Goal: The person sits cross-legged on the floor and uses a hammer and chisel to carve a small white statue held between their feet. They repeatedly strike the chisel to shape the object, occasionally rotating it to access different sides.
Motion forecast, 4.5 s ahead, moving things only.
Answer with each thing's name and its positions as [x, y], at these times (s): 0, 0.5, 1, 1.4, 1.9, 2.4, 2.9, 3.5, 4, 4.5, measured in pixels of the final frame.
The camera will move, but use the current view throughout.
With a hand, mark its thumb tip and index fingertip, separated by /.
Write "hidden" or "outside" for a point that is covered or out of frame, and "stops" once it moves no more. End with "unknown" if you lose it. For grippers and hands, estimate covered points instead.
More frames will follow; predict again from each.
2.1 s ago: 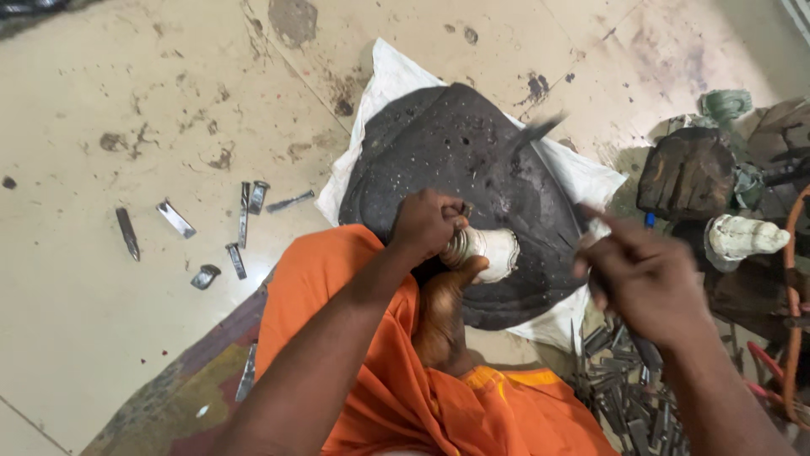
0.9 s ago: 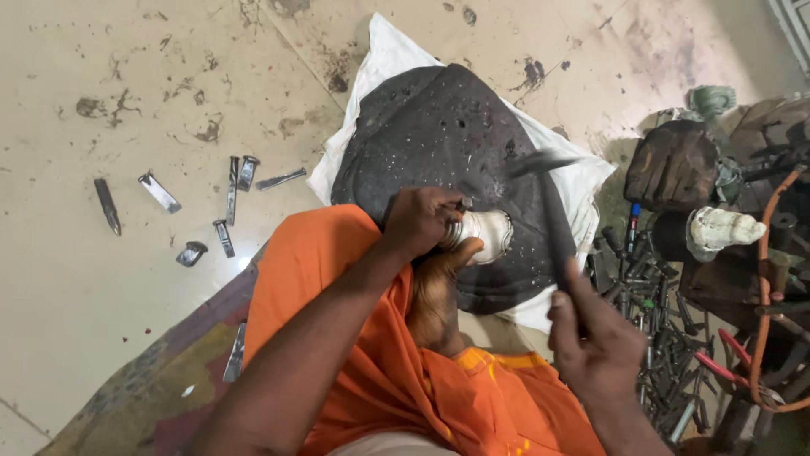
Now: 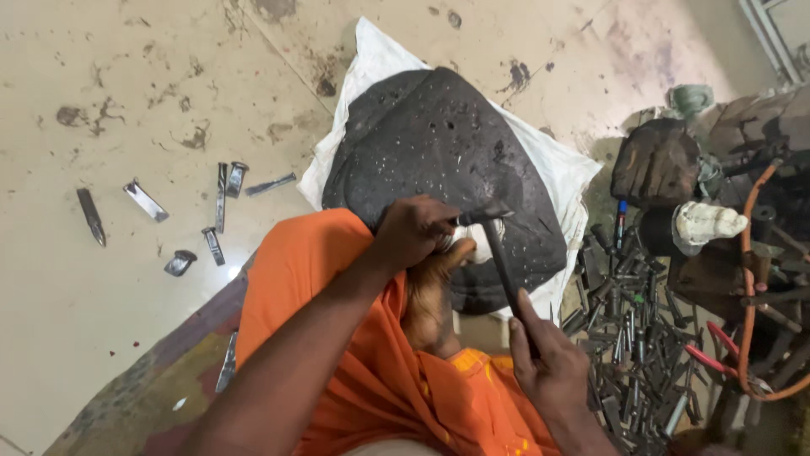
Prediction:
black-handled hammer: [505, 276] [576, 294] [547, 242] [532, 229] [583, 147] [563, 226] [535, 247] [552, 259] [535, 285] [555, 271]
small steel chisel: [451, 222] [425, 182] [448, 210] [456, 219] [454, 219] [460, 223] [460, 222] [463, 227] [463, 236] [447, 218]
left hand: [446, 227]/[459, 212] [432, 189]/[433, 179] [455, 216]/[443, 218] [462, 228]/[449, 226] [459, 230]/[450, 226] [465, 231]/[454, 228] [462, 234]/[452, 222] [462, 238]/[465, 224] [463, 237]/[470, 229] [450, 224]/[458, 206]
right hand: [521, 322]/[528, 294] [551, 325]/[589, 295] [545, 240]/[543, 208] [555, 212]/[549, 211] [576, 152]/[568, 148] [560, 225]/[552, 200] [547, 267]/[543, 231] [549, 287]/[549, 254] [539, 313]/[548, 277] [521, 275]/[536, 276]

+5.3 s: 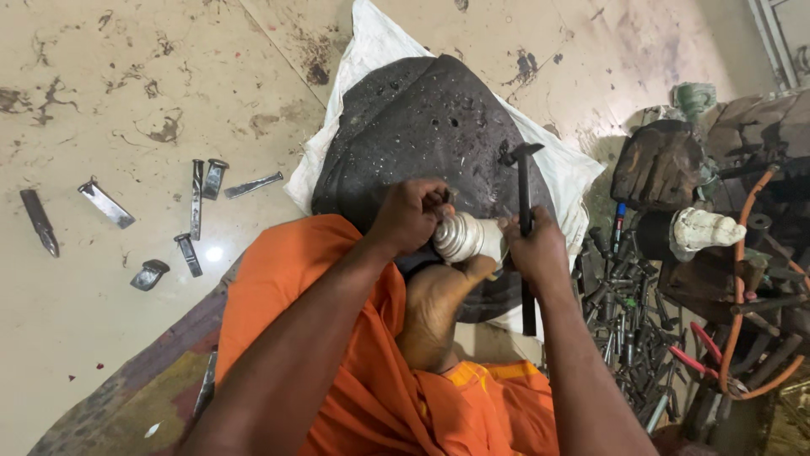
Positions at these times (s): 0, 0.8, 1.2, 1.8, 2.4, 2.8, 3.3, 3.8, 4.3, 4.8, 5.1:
black-handled hammer: [525, 222] [557, 229] [605, 188] [616, 216] [606, 247] [526, 278] [523, 287] [517, 296] [565, 286] [544, 258] [530, 271]
small steel chisel: [447, 200] [457, 200] [461, 202] [466, 208] [468, 213] [462, 220] [459, 227] [458, 235] [456, 196] [466, 211] [463, 219]
left hand: [452, 209]/[448, 201] [461, 207]/[455, 200] [466, 211]/[453, 207] [468, 219]/[454, 214] [466, 220]/[467, 209] [464, 227]/[468, 213] [460, 233]/[471, 221] [460, 241]/[473, 231] [461, 202]/[452, 204] [470, 224]/[467, 216] [467, 229]/[469, 214]
right hand: [506, 221]/[520, 225] [560, 235]/[550, 201] [605, 194]/[587, 162] [612, 228]/[617, 189] [607, 276]/[621, 239] [538, 320]/[544, 282] [525, 331]/[533, 292] [517, 336]/[525, 305] [566, 304]/[572, 272] [567, 280]/[562, 244] [538, 308]/[543, 268]

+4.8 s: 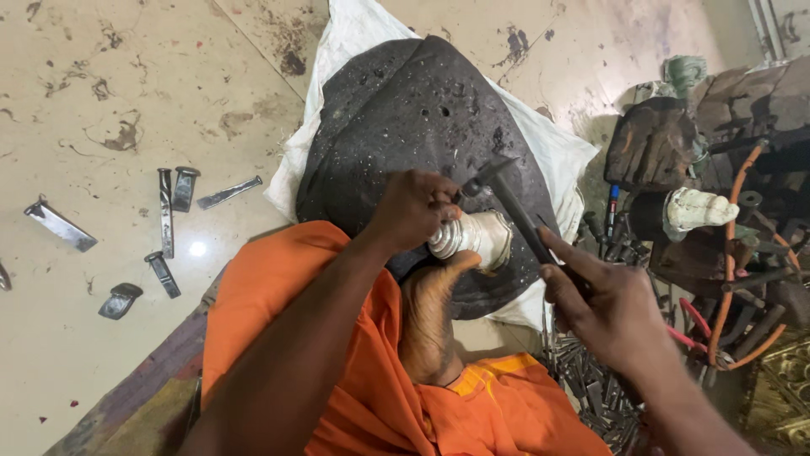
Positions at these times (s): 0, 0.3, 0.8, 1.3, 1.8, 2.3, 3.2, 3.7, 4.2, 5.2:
black-handled hammer: [538, 247] [523, 262] [523, 251] [512, 204] [516, 214] [491, 199] [550, 223] [593, 200] [545, 236] [591, 242]
small steel chisel: [454, 199] [451, 208] [423, 189] [425, 180] [422, 184] [418, 194] [443, 180] [455, 192] [453, 196] [454, 201]
left hand: [459, 212]/[455, 203] [456, 218]/[457, 202] [434, 195]/[432, 191] [434, 189]/[436, 187] [432, 190]/[430, 187] [427, 197]/[423, 192] [451, 190]/[443, 189] [457, 203]/[437, 205] [458, 204]/[448, 198] [451, 209]/[456, 200]
right hand: [562, 269]/[555, 231] [533, 300]/[537, 258] [498, 251]/[502, 240] [486, 210]/[494, 200] [497, 221]/[502, 211] [481, 207]/[489, 195] [551, 227]/[547, 198] [595, 203]/[585, 170] [564, 256]/[559, 220] [570, 284]/[577, 249]

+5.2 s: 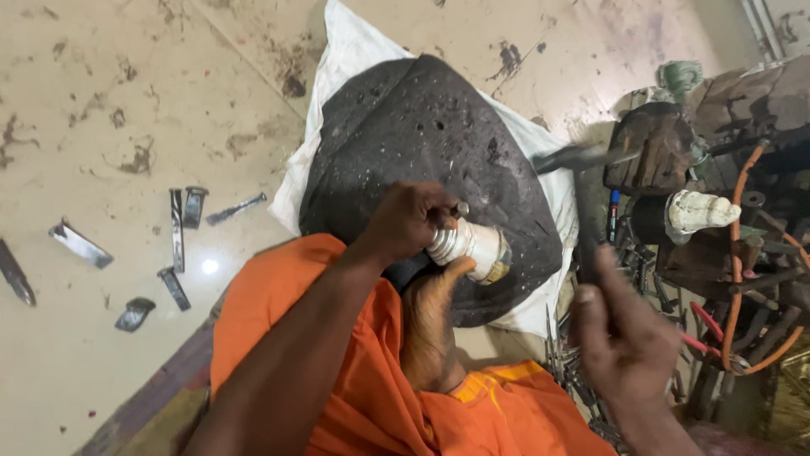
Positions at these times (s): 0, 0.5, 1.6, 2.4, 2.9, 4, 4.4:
black-handled hammer: [590, 247] [572, 270] [534, 304] [539, 274] [525, 209] [536, 216] [573, 230]
small steel chisel: [454, 212] [453, 218] [451, 232] [419, 192] [426, 191] [445, 203] [445, 206]
small white tiered statue: [470, 248] [470, 248] [470, 248] [468, 242] [472, 231] [476, 251] [476, 251]
left hand: [451, 220]/[456, 210] [449, 222]/[456, 213] [443, 236]/[458, 222] [431, 195]/[427, 190] [437, 199]/[434, 193] [452, 206]/[451, 203] [453, 215]/[454, 206]
right hand: [571, 290]/[576, 255] [565, 302]/[580, 267] [525, 337]/[535, 307] [504, 271]/[522, 269] [503, 210]/[513, 215] [521, 227]/[527, 223] [579, 237]/[575, 205]

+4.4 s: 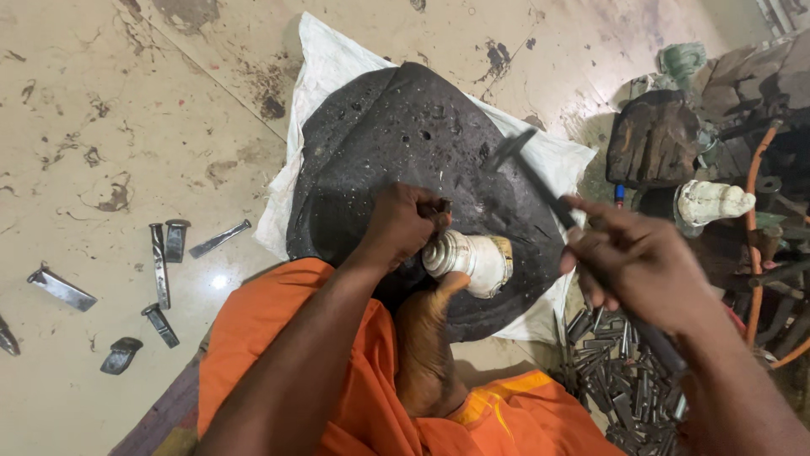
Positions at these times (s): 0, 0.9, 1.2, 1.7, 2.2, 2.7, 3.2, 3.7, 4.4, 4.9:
black-handled hammer: [572, 231] [548, 237] [543, 246] [599, 233] [602, 258] [553, 290] [530, 306] [536, 261] [519, 236] [549, 242]
small steel chisel: [440, 212] [449, 209] [452, 210] [452, 218] [459, 221] [461, 229] [462, 235] [430, 209] [423, 211] [438, 212]
left hand: [449, 220]/[449, 211] [455, 220]/[445, 217] [457, 222]/[444, 220] [456, 223]/[452, 216] [459, 230]/[459, 215] [461, 236]/[463, 226] [450, 240]/[465, 231] [438, 218]/[436, 211] [435, 216]/[434, 214] [448, 215]/[445, 217]
right hand: [578, 238]/[572, 204] [553, 263]/[542, 223] [554, 280]/[551, 238] [601, 277]/[600, 234] [603, 304]/[621, 261] [563, 330]/[571, 296] [534, 346]/[549, 314] [495, 267]/[513, 266] [489, 248]/[505, 247] [545, 260]/[544, 238]

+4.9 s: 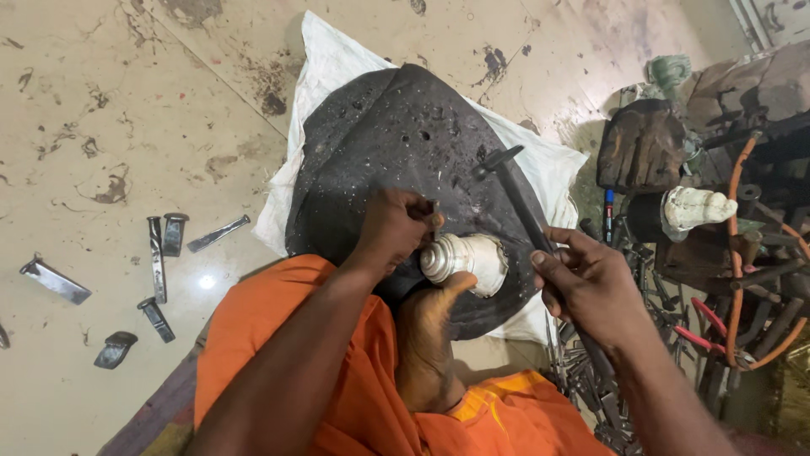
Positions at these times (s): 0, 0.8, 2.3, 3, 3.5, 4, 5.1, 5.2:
black-handled hammer: [540, 243] [541, 250] [526, 293] [566, 316] [573, 320] [527, 267] [559, 230] [552, 239]
small steel chisel: [432, 213] [442, 216] [444, 234] [453, 241] [426, 224] [425, 222] [438, 209] [441, 213]
left hand: [442, 216]/[439, 218] [447, 232]/[441, 224] [450, 248]/[453, 232] [444, 254]/[458, 237] [434, 234]/[436, 221] [435, 229]/[432, 220] [447, 215]/[437, 217] [449, 219]/[433, 220]
right hand: [536, 261]/[535, 240] [561, 270]/[552, 243] [542, 341]/[551, 297] [548, 352]/[567, 319] [541, 356]/[557, 337] [484, 277]/[506, 278] [541, 249]/[552, 248] [551, 253]/[553, 235]

